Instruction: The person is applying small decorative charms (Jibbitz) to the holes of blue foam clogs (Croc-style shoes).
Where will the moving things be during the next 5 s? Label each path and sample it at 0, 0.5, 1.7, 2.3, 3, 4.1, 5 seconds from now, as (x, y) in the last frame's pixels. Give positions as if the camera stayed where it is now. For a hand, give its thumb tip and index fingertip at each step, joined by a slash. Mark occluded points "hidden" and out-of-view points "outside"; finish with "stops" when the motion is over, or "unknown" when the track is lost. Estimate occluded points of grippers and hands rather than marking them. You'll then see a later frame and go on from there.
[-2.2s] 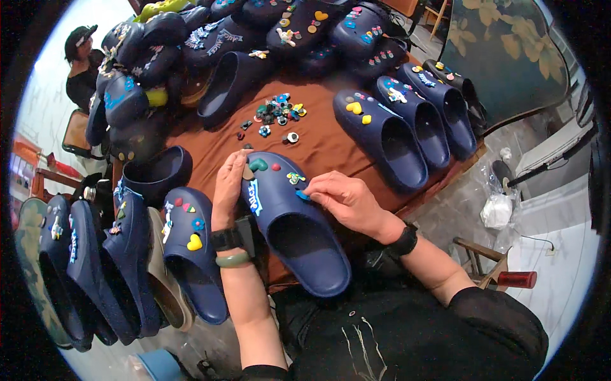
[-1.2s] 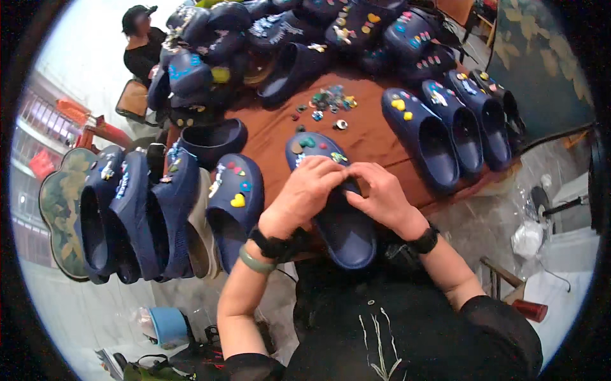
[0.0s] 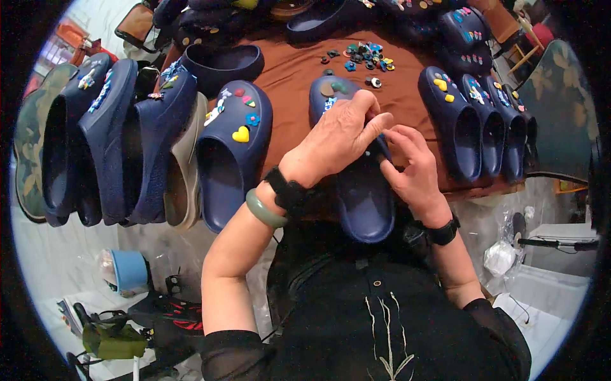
navy clog with lettering and green charms: (357, 167) (354, 158) (331, 155) (514, 104) (532, 117) (535, 122) (525, 132)
left hand: (384, 120)/(373, 111) (345, 124)/(355, 118) (293, 149)/(292, 126) (300, 147)/(305, 135) (317, 151)/(320, 147) (336, 160)/(340, 157) (350, 169)/(352, 164)
right hand: (385, 162)/(388, 130) (379, 161)/(378, 138) (362, 176)/(378, 144) (530, 131)/(531, 116) (543, 142)/(544, 139) unknown

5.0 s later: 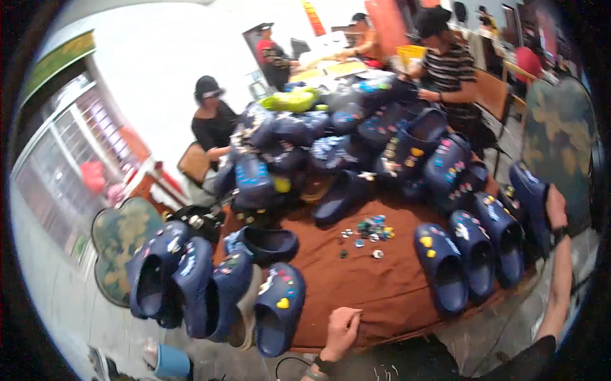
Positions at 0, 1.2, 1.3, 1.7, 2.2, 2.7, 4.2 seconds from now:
left hand: (358, 316)/(359, 312) (385, 310)/(389, 294) (396, 284)/(397, 273) (377, 246)/(373, 240) (394, 275)/(389, 261) (379, 304)/(358, 280) (375, 292)/(349, 274)
right hand: (548, 193)/(549, 187) (394, 309)/(396, 305) (393, 309)/(394, 303) (389, 311)/(390, 307) (402, 303)/(401, 301) (404, 301)/(404, 298) (410, 300)/(410, 298)

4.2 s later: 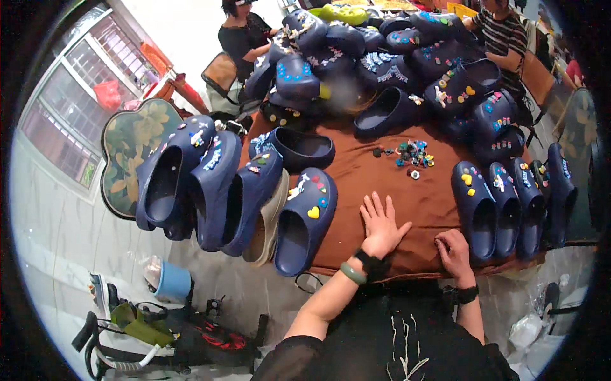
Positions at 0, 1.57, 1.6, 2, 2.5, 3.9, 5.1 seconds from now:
navy foam clog: (305, 221) (305, 221) (305, 221) (403, 228) (402, 224) stops
white cartoon figure charm: (297, 190) (297, 190) (297, 190) (386, 194) hidden (392, 196) (390, 197)
blue flower charm: (323, 203) (323, 203) (323, 203) hidden hidden (412, 204) hidden
pink and green charm: (321, 188) (321, 188) (321, 188) (321, 188) (321, 188) (321, 188) (402, 190)
left hand: (407, 224)/(385, 198) (393, 233)/(384, 198) (395, 235)/(379, 188) (395, 197)/(365, 177) (396, 194)/(391, 176) (401, 194)/(400, 193) (400, 193)/(400, 193)
right hand: (439, 243)/(440, 239) (438, 243)/(440, 238) (440, 243)/(442, 237) (410, 206)/(421, 191) (412, 208)/(416, 193) (414, 212)/(419, 194) (412, 198)/(416, 196)

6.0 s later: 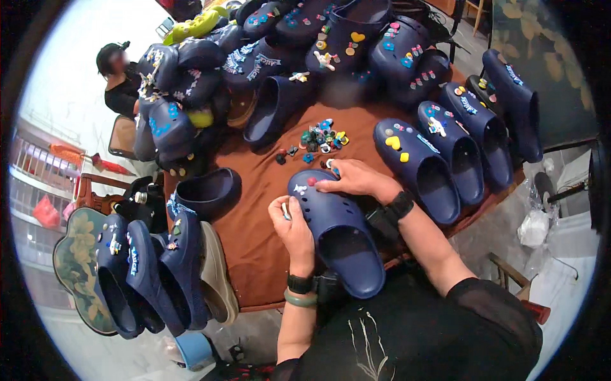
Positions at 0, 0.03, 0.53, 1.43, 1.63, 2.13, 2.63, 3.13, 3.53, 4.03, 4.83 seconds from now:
white cartoon figure charm: (285, 211) (281, 211) hidden hidden hidden hidden hidden hidden hidden hidden (360, 172)
small white and purple charm: (300, 189) (300, 189) (301, 193) hidden hidden hidden hidden hidden hidden hidden (277, 215)
left hand: (293, 198)/(290, 198) (292, 197)/(287, 197) (314, 187)/(292, 193) (282, 188)/(285, 188) (282, 192)/(290, 196) (306, 189)/(304, 198) (308, 186)/(306, 195) (315, 184)/(315, 191) (309, 181)/(309, 187) (288, 187)/(291, 189) (256, 194)/(261, 185)
right hand: (318, 188)/(335, 175) (317, 187)/(334, 175) (325, 185)/(337, 179) (328, 157)/(321, 165) (324, 163)/(329, 168) (320, 186)/(329, 167) (322, 180)/(328, 166) (329, 174)/(334, 165) (329, 161)/(332, 159) (290, 187)/(287, 182) (365, 179)/(353, 169)

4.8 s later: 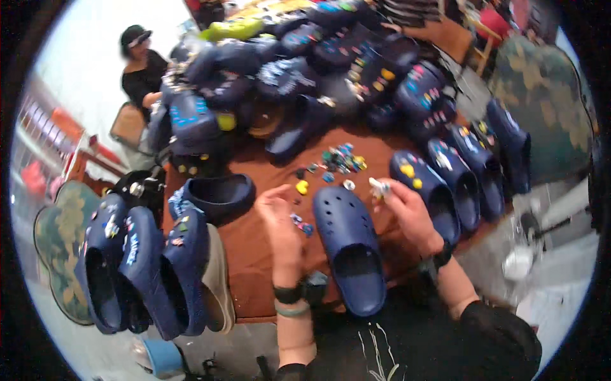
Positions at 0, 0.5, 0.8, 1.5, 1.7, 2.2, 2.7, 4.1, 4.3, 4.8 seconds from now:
white cartoon figure charm: (379, 188) (369, 219) (364, 222) (373, 217) (378, 215) (362, 227) (361, 224) (362, 229) stops
blue flower charm: (306, 229) (306, 229) (306, 229) (306, 229) (306, 229) (306, 229) (306, 229) (302, 224) (296, 217) (321, 233)
left hand: (280, 197)/(282, 190) (280, 203)/(286, 208) (282, 203)/(289, 208) (286, 203)/(291, 210) (286, 202)/(291, 209) (288, 205)/(289, 211) (297, 203)/(296, 207) (305, 229)/(303, 223) (298, 218)/(299, 215) (319, 230)/(317, 228)
right hand: (384, 193)/(372, 185) (375, 211)/(366, 211) (365, 216)/(358, 216) (371, 224)/(366, 224) (380, 216)/(371, 219) (368, 227)/(364, 220) (371, 234)/(364, 220) (361, 225)/(366, 224) stops

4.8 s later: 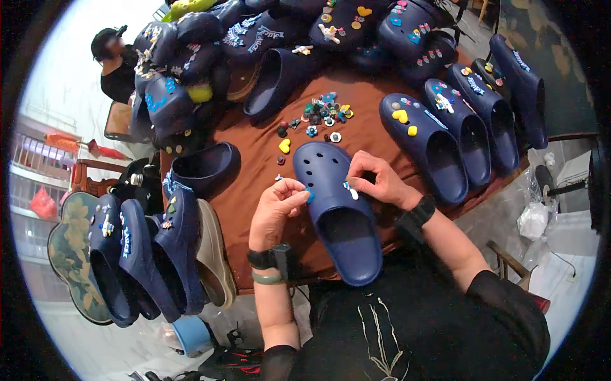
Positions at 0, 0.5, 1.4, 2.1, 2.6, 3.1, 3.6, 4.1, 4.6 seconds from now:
small white and purple charm: (279, 177) (279, 177) (279, 177) (279, 177) (279, 177) (279, 177) (279, 183) (308, 184) (312, 189)
left hand: (306, 192)/(305, 190) (308, 201)/(297, 188) (296, 214)/(315, 194) (306, 193)/(306, 186) (293, 191)/(298, 196) (274, 180)/(273, 176) (271, 178)/(276, 178) (303, 193)/(306, 187) (309, 190)/(308, 186)
right hand: (349, 185)/(355, 183) (343, 206)/(346, 185) (340, 198)/(346, 182) (343, 197)/(349, 182) (344, 194)/(352, 181) (351, 190)/(354, 187) stops

